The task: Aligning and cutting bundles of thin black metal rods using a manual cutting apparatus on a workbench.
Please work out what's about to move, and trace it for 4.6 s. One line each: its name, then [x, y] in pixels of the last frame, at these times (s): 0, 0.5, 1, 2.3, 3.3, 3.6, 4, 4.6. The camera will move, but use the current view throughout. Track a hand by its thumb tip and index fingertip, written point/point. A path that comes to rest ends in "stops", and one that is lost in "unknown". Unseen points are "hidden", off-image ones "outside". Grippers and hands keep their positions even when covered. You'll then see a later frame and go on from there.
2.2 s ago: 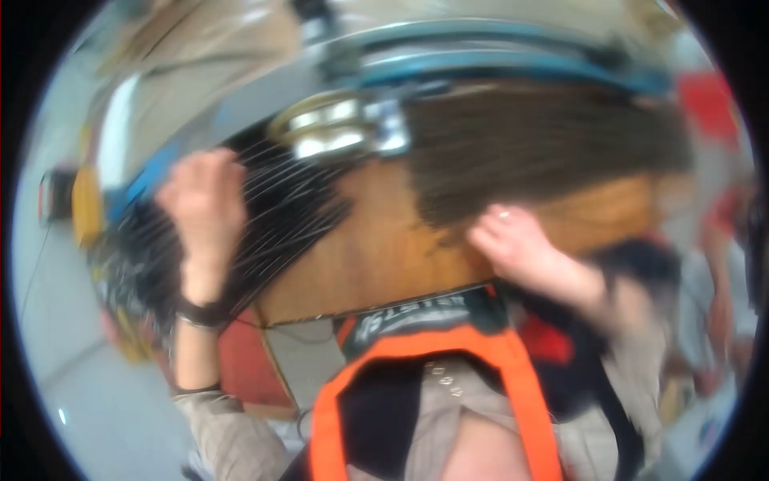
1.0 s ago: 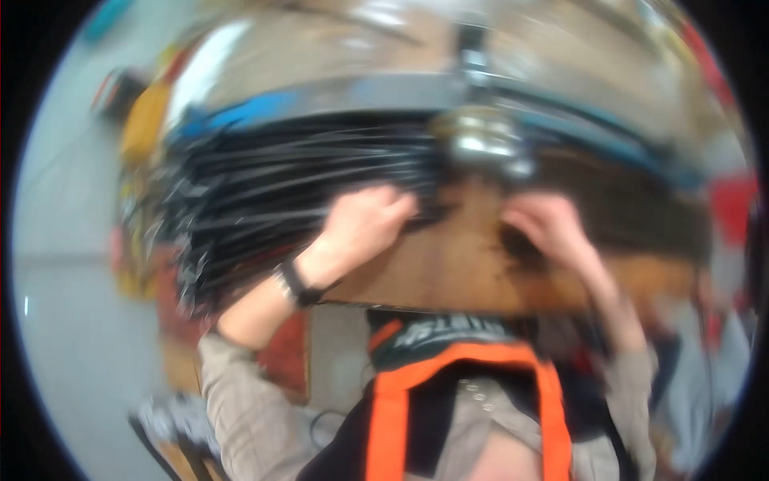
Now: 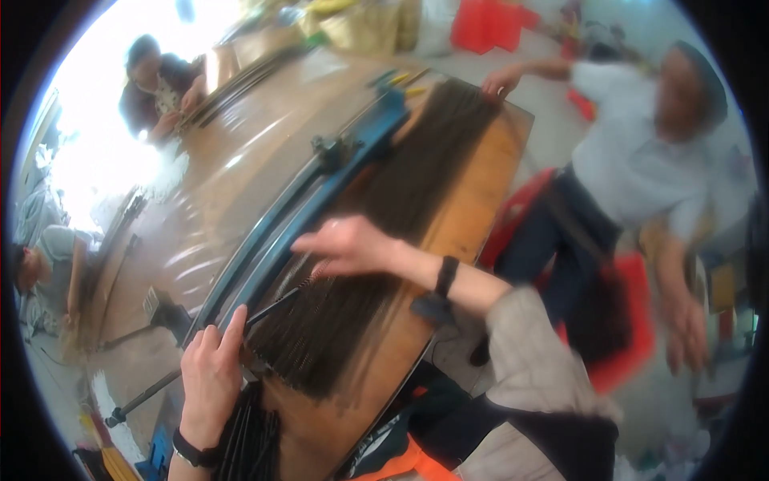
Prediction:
black metal rod with end fitting: [196, 363] [199, 356] [192, 389] [145, 438] [156, 414] [157, 410] [166, 394] [168, 381]
long thin coil spring: [342, 257] [305, 285] [265, 319] [170, 316] [259, 245] [262, 241] hidden hidden
left hand: [224, 347]/[229, 313] [218, 349]/[224, 323] [189, 388]/[187, 367] [152, 429]/[140, 417] [184, 357]/[181, 361] [182, 357]/[182, 361] [179, 355]/[181, 363] [174, 363]/[174, 365]
right hand: [315, 272]/[301, 244] [278, 285]/[266, 254] [256, 317]/[242, 301] [171, 332]/[177, 326] [300, 179]/[299, 179] [302, 180]/[299, 178] [291, 293]/[279, 285] [252, 331]/[245, 322]

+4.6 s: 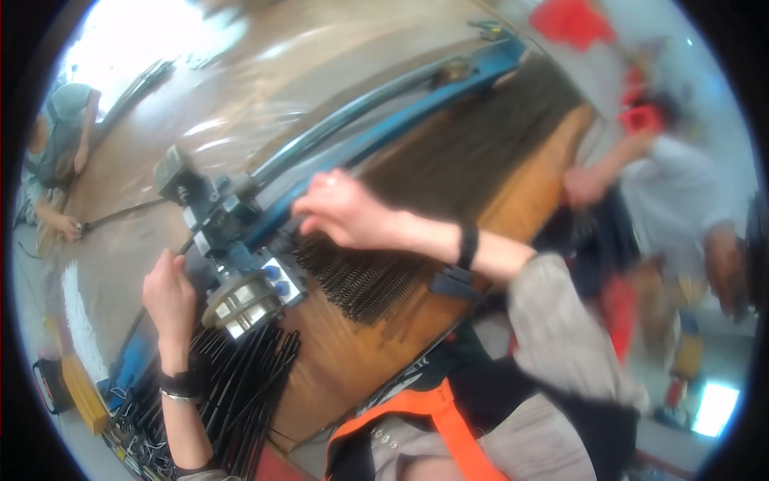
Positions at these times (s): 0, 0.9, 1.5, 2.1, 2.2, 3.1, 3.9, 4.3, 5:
black metal rod with end fitting: hidden hidden [270, 401] [276, 396] [277, 390] [197, 312] [155, 336] [187, 339] [122, 397]
long thin coil spring: hidden hidden [387, 273] [399, 275] [406, 274] [373, 206] [343, 198] [321, 228] [191, 193]
left hand: [178, 257]/[176, 259] [272, 381]/[262, 377] [295, 375]/[284, 365] [298, 380]/[291, 368] [299, 379]/[295, 366] [233, 301]/[232, 268] [218, 303]/[234, 254] [194, 326]/[198, 295] [126, 398]/[115, 389]
right hand: [304, 230]/[301, 217] [426, 258]/[420, 259] [348, 314]/[342, 301] [363, 305]/[335, 305] [374, 302]/[348, 301] [389, 196]/[386, 162] [337, 222]/[325, 177] [302, 228]/[287, 197] [179, 243]/[183, 235]

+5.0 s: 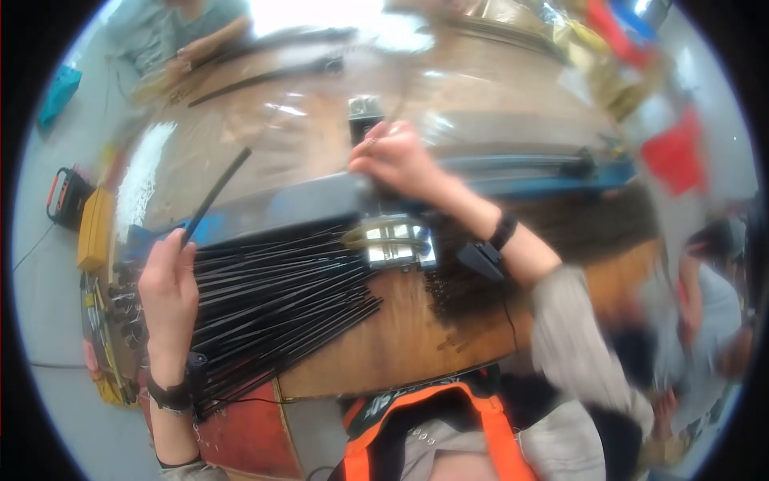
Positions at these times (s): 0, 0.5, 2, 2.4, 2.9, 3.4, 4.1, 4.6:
black metal rod with end fitting: [181, 240] [204, 234] [298, 186] [248, 160] hidden hidden hidden hidden
black metal rod with end fitting: hidden hidden hidden hidden hidden [354, 375] [455, 210] [435, 203]
long thin coil spring: [382, 135] [416, 152] hidden hidden hidden hidden hidden hidden
long thin coil spring: hidden hidden hidden hidden hidden [494, 304] [548, 235] [532, 225]
left hand: [185, 244]/[181, 228] [219, 232]/[216, 223] [325, 176]/[319, 181] [268, 167]/[274, 152] [333, 337]/[327, 333] [401, 351]/[397, 347] [453, 221]/[490, 206] [439, 214]/[474, 200]
right hand: [346, 163]/[349, 159] [507, 155]/[504, 155] [455, 230]/[451, 214] [474, 353]/[472, 349] [460, 318]/[457, 312] [449, 326]/[446, 314] [545, 238]/[560, 213] [526, 222]/[534, 203]

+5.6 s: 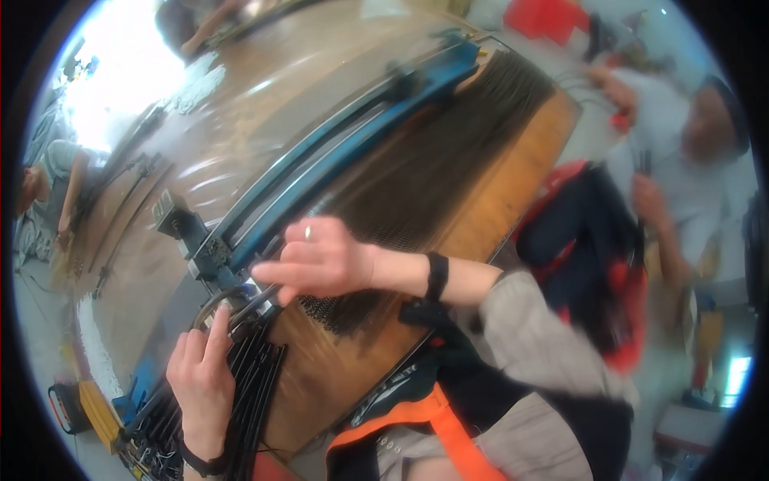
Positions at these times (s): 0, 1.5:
black metal rod with end fitting: [199, 354] [143, 352]
long thin coil spring: [292, 274] [294, 166]
left hand: [193, 343]/[194, 310] [183, 282]/[180, 289]
right hand: [276, 288]/[263, 272] [358, 105]/[357, 104]

